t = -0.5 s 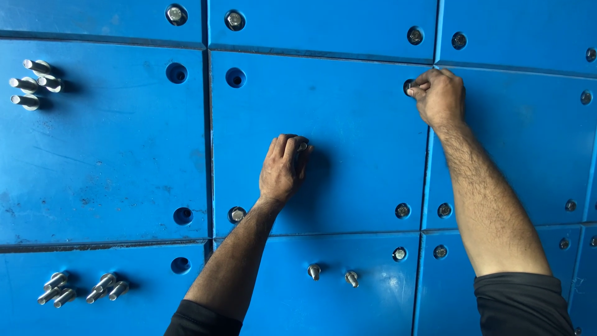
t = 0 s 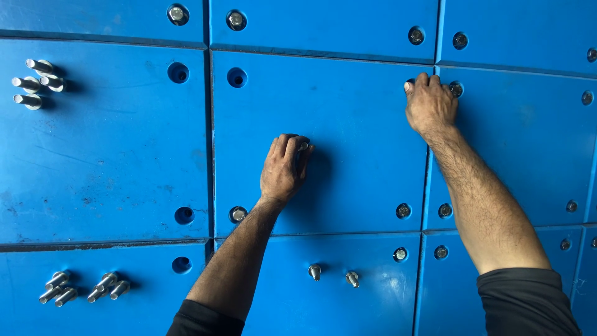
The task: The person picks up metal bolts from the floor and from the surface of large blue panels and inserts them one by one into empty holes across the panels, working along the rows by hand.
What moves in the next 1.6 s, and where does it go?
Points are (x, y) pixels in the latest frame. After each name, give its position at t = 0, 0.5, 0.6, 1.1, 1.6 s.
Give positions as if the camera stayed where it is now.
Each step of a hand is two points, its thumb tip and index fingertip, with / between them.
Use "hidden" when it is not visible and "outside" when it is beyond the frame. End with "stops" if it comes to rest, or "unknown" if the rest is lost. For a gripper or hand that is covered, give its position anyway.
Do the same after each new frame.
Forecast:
right hand: (405, 88)/(423, 85) (407, 85)/(423, 85) (407, 83)/(422, 92) (407, 80)/(424, 93) (417, 82)/(433, 102)

